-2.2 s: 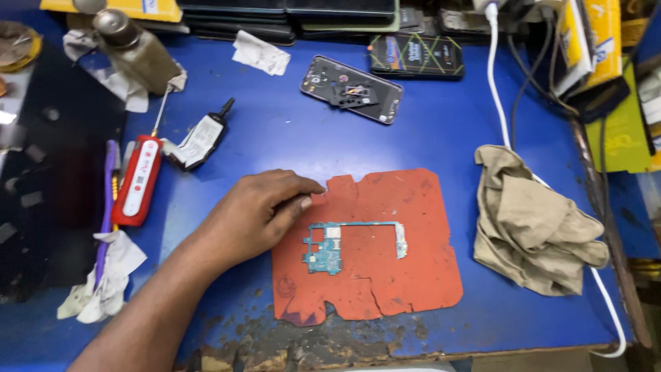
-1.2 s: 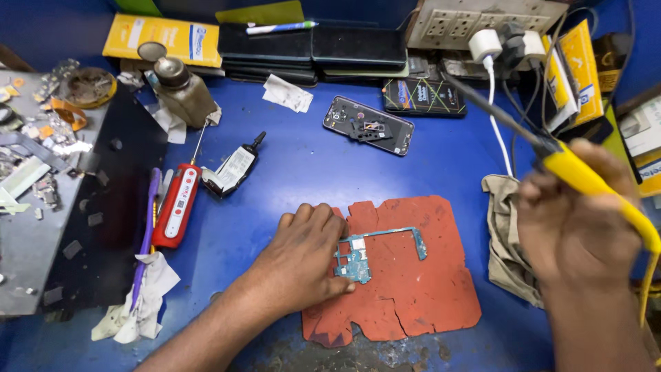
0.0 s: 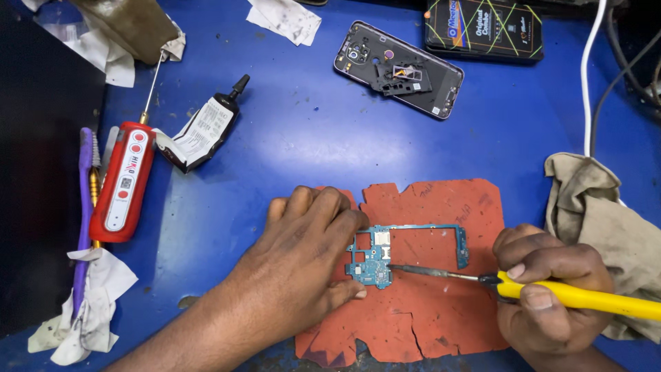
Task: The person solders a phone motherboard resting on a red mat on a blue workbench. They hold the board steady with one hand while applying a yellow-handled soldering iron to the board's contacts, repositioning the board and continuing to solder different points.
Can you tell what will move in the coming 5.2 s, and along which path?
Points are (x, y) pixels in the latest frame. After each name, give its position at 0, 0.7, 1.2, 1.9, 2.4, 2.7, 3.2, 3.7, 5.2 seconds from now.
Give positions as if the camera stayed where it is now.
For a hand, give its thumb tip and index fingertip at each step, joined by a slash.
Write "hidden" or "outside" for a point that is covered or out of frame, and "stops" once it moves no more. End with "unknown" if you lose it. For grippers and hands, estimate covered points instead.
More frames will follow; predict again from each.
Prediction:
left hand: (361, 300)/(363, 227) (361, 299)/(360, 226) (368, 299)/(365, 221) (366, 299)/(363, 224) (364, 297)/(363, 227) (366, 292)/(369, 215) (359, 290)/(369, 214) (360, 289)/(367, 215) (359, 290)/(365, 219)
right hand: (533, 291)/(531, 270) (533, 287)/(532, 265) (531, 285)/(531, 265) (527, 286)/(529, 266) (521, 287)/(522, 268) (512, 284)/(511, 270) stops

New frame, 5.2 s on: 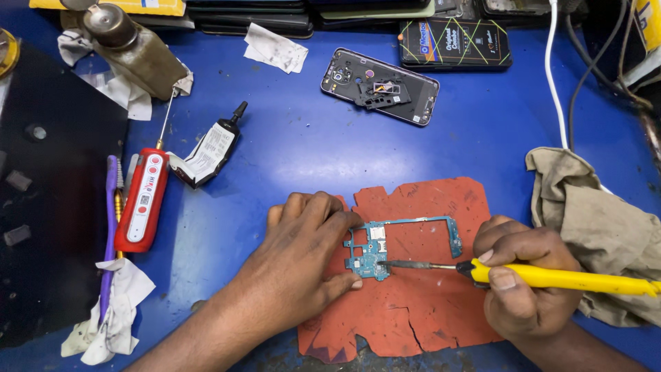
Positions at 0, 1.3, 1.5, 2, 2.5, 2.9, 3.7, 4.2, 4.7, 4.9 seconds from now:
right hand: (498, 270)/(498, 256) (493, 269)/(492, 258) (495, 271)/(494, 258) (498, 274)/(497, 259) (500, 277)/(496, 262) (497, 276)/(494, 261) (501, 277)/(497, 262) stops

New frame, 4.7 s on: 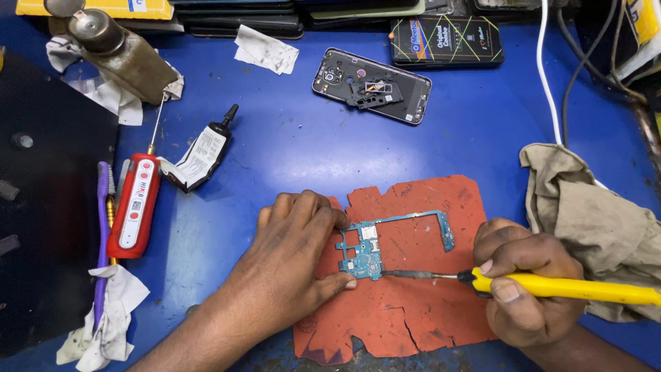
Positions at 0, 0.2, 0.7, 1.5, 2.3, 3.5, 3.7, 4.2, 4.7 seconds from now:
yellow-handled soldering iron: (508, 283) (508, 283) (507, 285) (503, 284) (505, 274) (502, 273) (501, 270) stops
right hand: (500, 281)/(497, 264) (499, 280)/(496, 265) (488, 282)/(485, 268) (485, 280)/(482, 267) (492, 268)/(490, 258) (484, 267)/(484, 259) (485, 267)/(484, 257) (484, 263)/(485, 255) (483, 261)/(483, 253)

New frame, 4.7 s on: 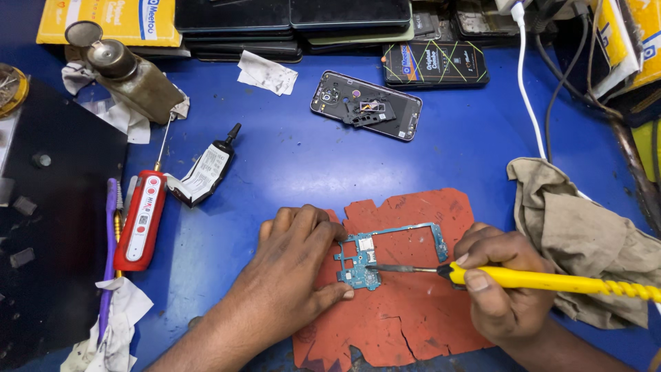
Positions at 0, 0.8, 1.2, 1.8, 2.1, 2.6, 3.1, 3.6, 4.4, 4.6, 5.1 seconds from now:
right hand: (474, 270)/(475, 263) (471, 271)/(470, 264) (472, 270)/(473, 263) (470, 269)/(471, 261) (473, 270)/(473, 261) (472, 270)/(473, 261) (468, 277)/(467, 268) (469, 275)/(468, 266) (465, 280)/(465, 269) stops

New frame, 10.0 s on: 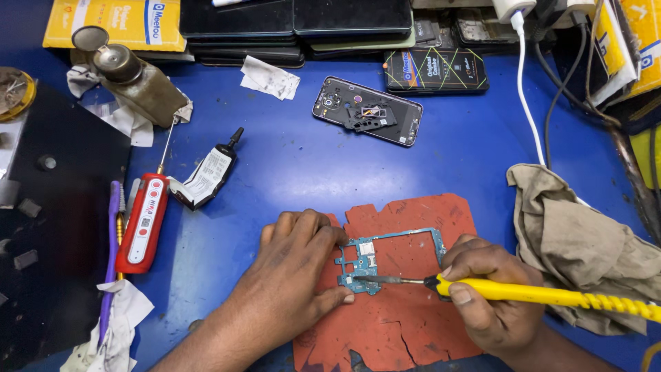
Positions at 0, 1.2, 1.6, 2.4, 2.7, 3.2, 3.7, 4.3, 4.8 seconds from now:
yellow-handled soldering iron: (481, 289) (483, 294) (479, 296) (478, 301) (480, 300) (482, 332) (383, 259) (387, 277) hidden
left hand: (350, 305)/(346, 237) (351, 306)/(345, 240) (346, 302)/(345, 242) (347, 303)/(345, 241) (346, 301)/(342, 240) (344, 299)/(343, 242) outside/(434, 336) outside outside/(430, 370)
right hand: (455, 283)/(455, 274) (463, 288)/(461, 277) (458, 293)/(457, 280) (455, 296)/(452, 283) (456, 296)/(454, 284) (483, 348)/(477, 332) (412, 352)/(403, 360) (413, 355)/(417, 357) (398, 357)/(397, 356)

